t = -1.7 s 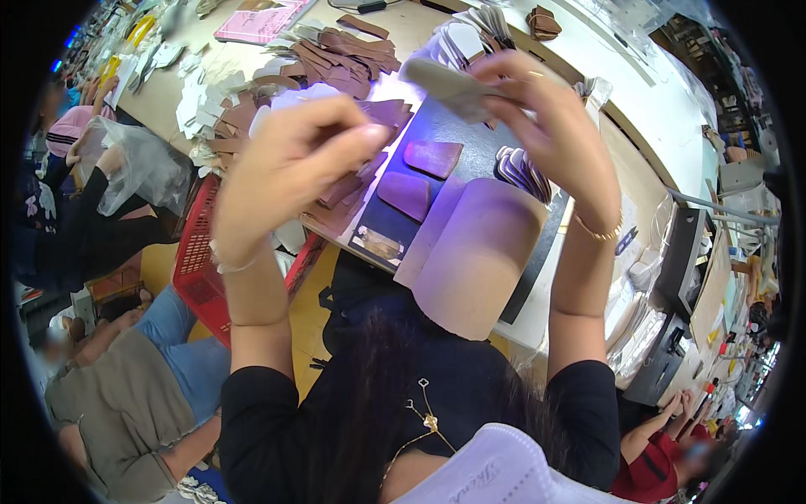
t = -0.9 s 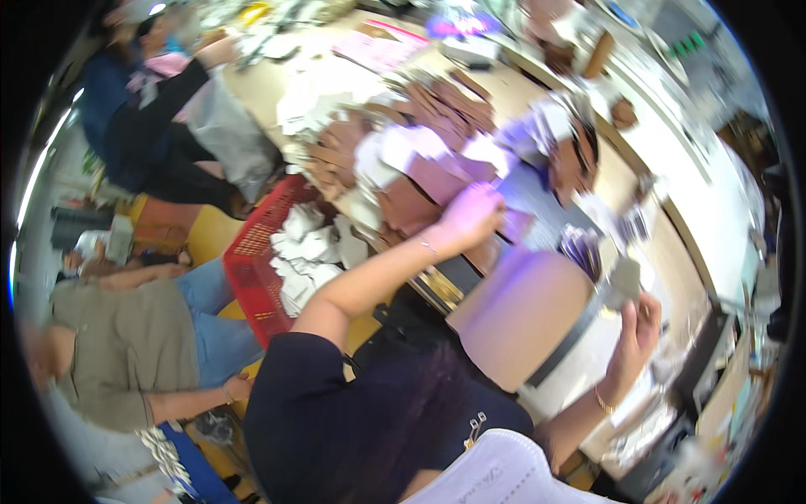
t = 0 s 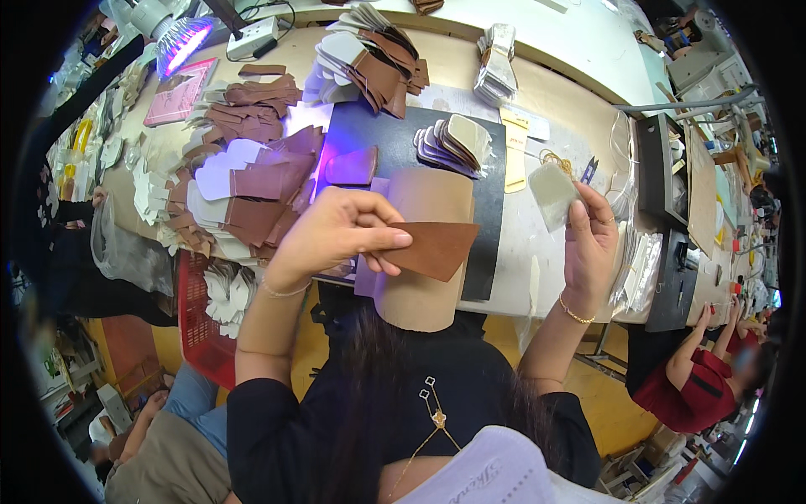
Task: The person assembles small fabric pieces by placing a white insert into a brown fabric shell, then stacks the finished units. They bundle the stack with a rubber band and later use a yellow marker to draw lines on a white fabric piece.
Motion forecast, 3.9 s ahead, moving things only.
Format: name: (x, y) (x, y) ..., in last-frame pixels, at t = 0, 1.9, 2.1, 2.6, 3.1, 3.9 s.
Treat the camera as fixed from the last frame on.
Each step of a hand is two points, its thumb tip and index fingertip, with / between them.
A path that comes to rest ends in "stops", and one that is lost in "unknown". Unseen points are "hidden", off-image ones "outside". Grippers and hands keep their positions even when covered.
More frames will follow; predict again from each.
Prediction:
white fabric insert: (552, 194) (436, 259) (457, 241) (422, 250) (474, 127) (468, 135)
white fabric insert: hidden (590, 216) (590, 216) (590, 216) (590, 216) (559, 172)
left hand: (402, 236)/(398, 231) (406, 245)/(396, 252) (400, 240)/(394, 248) (398, 244)/(384, 248) (333, 187)/(328, 178) (330, 211)/(326, 196)
right hand: (574, 202)/(575, 180) (470, 233)/(487, 203) (406, 314)/(393, 244) (470, 287)/(477, 211) (491, 129)/(493, 120) (545, 173)/(549, 166)

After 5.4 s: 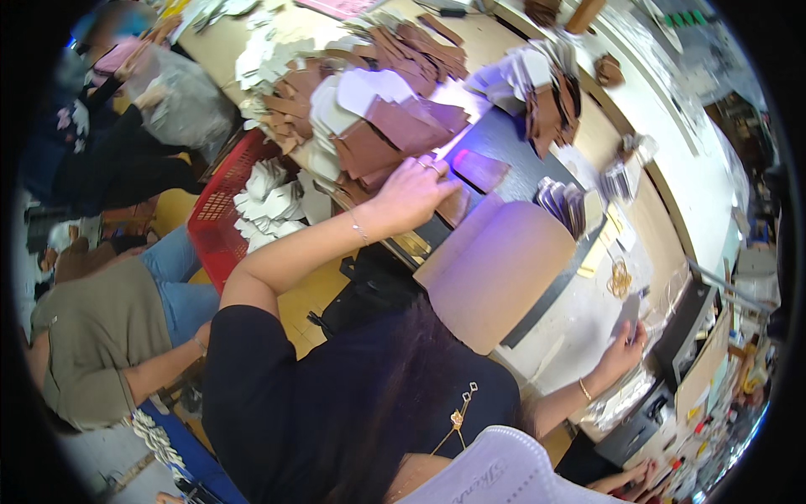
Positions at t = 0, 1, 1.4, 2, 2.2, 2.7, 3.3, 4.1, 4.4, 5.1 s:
white fabric insert: (628, 316) (620, 310) (618, 307) (616, 304) (587, 318) (520, 290) (512, 288) (514, 285) (543, 280) (547, 299)
brown fabric shell: (452, 205) (451, 207) (454, 208) (524, 286) (519, 279) (503, 262) (504, 256) (523, 264) (532, 269) (554, 282)
left hand: (440, 194)/(454, 184) (447, 191)/(449, 185) (445, 204)/(440, 195) (525, 263)/(513, 257) (524, 241)/(499, 253) (510, 225)/(486, 254) (512, 231)/(487, 257) (491, 257)/(482, 256) (482, 254)/(487, 254) (530, 279)/(522, 274)
right hand: (629, 323)/(637, 322) (621, 316)/(627, 314) (621, 313)/(625, 311) (620, 317)/(631, 306) (605, 317)/(609, 309) (542, 285)/(546, 282) (533, 281)/(537, 281) (551, 280)/(567, 279) (446, 319)/(471, 250) (563, 312)/(595, 278)

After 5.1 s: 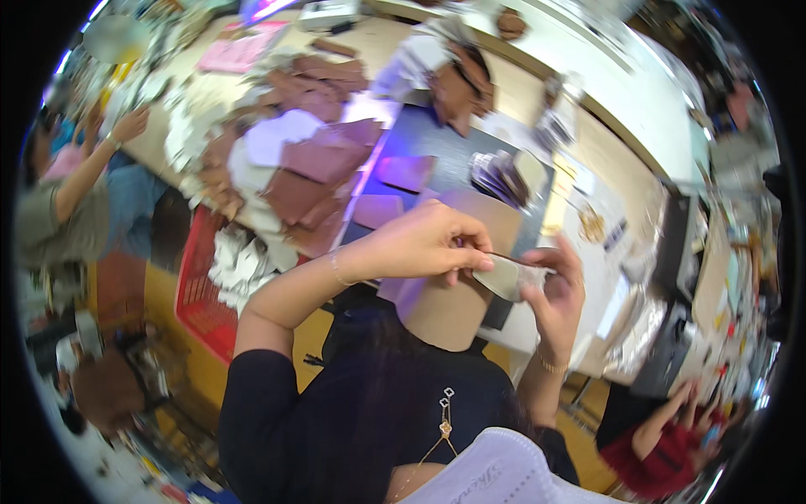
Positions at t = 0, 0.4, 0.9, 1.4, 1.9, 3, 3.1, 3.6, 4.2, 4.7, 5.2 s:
white fabric insert: (506, 277) (527, 172) hidden hidden hidden hidden hidden hidden hidden hidden hidden
stack of brown and white assembled pieces: (505, 176) (505, 180) (503, 175) (509, 177) (542, 168) (503, 171) (507, 170) (541, 149) (504, 171) (492, 174) (493, 170)
left hand: (482, 263)/(475, 261) (494, 130)/(483, 142) (492, 174)/(494, 164) (504, 175)/(494, 168) (495, 166)/(500, 141) (479, 177)/(481, 148) (482, 170)/(479, 144) (524, 135)/(520, 123) (505, 148)/(504, 152) (502, 167)/(496, 157) (488, 175)/(495, 148)
right hand: (529, 283)/(555, 236) (535, 174)/(542, 157) (513, 204)/(517, 153) (507, 205)/(519, 170) (542, 197)/(562, 163) (510, 203)/(523, 156) (515, 195)/(534, 150) (580, 159)/(551, 135) (504, 198)/(507, 147) (498, 204)/(490, 171) (498, 203)/(488, 179)

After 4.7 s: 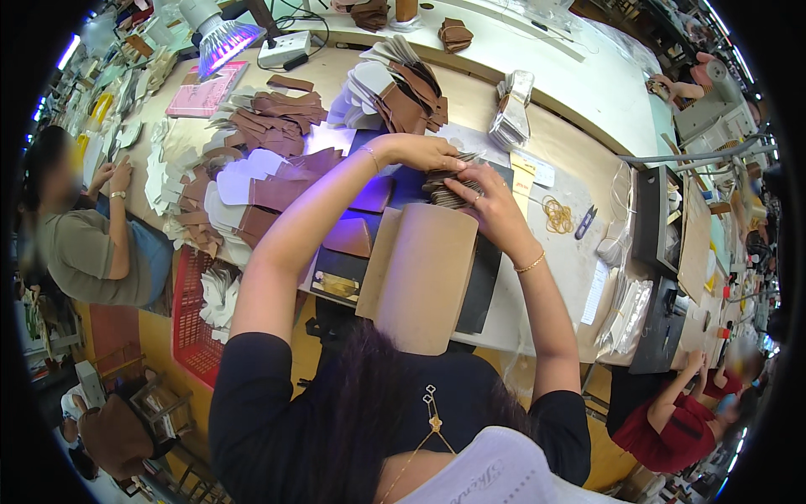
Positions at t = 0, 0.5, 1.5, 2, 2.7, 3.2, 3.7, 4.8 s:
stack of brown and white assembled pieces: (451, 184) (452, 180) (483, 179) (480, 169) (470, 164) (482, 176) (479, 177) (481, 161)
left hand: (459, 176)/(455, 167) (448, 186)/(453, 159) (433, 191)/(446, 146) (443, 179)/(441, 145) (457, 138)/(462, 134) (472, 154)/(476, 150) (470, 153)/(477, 159) (459, 173)/(445, 142)
right hand: (460, 212)/(447, 181) (460, 211)/(446, 190) (497, 204)/(514, 170) (497, 179)/(515, 160) (475, 204)/(495, 170) (471, 208)/(519, 165) (469, 211)/(511, 168) (504, 179)/(516, 156)

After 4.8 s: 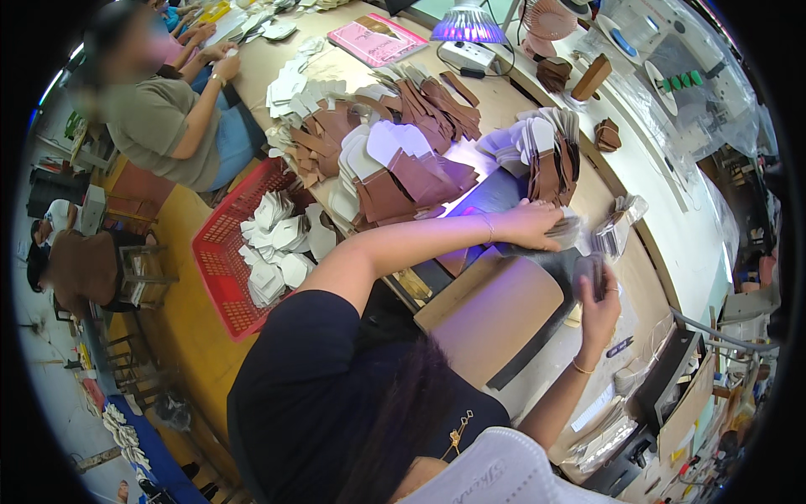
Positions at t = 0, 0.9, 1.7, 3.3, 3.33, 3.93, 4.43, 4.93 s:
stack of brown and white assembled pieces: (577, 252) (571, 250) (554, 256) (594, 195) (593, 192) (590, 194) (592, 194) (550, 187)
banded bundle of long white and brown pieces: (618, 227) (618, 227) (618, 227) (618, 227) (618, 227) (607, 220) (634, 226) (602, 223)
yellow rubber band: hidden hidden (605, 329) hidden hidden hidden hidden (641, 244)
left hand: (555, 252)/(557, 220) (578, 225)/(571, 229) (538, 274)/(566, 225) (598, 176)/(600, 197) (598, 173)/(599, 192) (603, 188)/(601, 194) (599, 192)/(610, 206) (539, 175)/(582, 186)
right hand: (587, 278)/(604, 264) (589, 267)/(582, 248) (599, 321)/(605, 325) (639, 282)/(644, 277) (634, 271)/(639, 269) (602, 214)/(615, 220) (617, 238)/(651, 227) (626, 239)/(656, 218)

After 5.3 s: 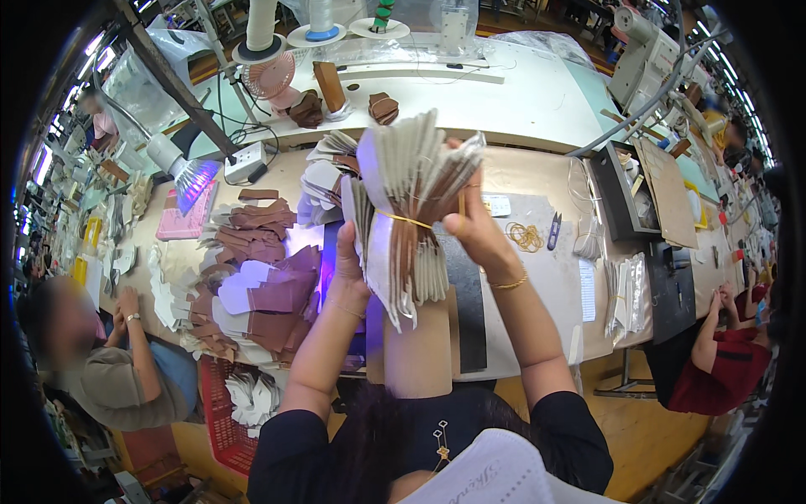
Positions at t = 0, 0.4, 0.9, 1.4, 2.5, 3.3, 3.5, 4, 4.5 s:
stack of brown and white assembled pieces: (356, 212) (408, 232) (367, 212) (334, 197) (370, 213) (424, 224) (447, 209) (549, 127) (563, 97)
banded bundle of long white and brown pieces: (407, 217) (441, 257) (435, 266) (388, 187) (432, 247) (458, 242) (478, 240) (556, 144) (567, 102)
yellow rubber band: (462, 199) (445, 160) (335, 270) (446, 183) (407, 264) (427, 221) (453, 221) (565, 146) hidden
left hand: (345, 221)/(391, 190) (414, 247)/(412, 188) (416, 241)/(424, 201) (333, 215)/(371, 181) (354, 228)/(391, 170) (431, 246)/(426, 176) (435, 198)/(440, 177) (459, 257)/(456, 213) (441, 277)/(432, 256)
right hand: (436, 220)/(455, 139) (456, 250)/(429, 118) (354, 300)/(301, 233) (622, 154)/(618, 109) (512, 274)/(514, 141) (467, 243)/(475, 172) (506, 221)/(505, 169) (582, 163)/(568, 151) (577, 185)/(577, 179)

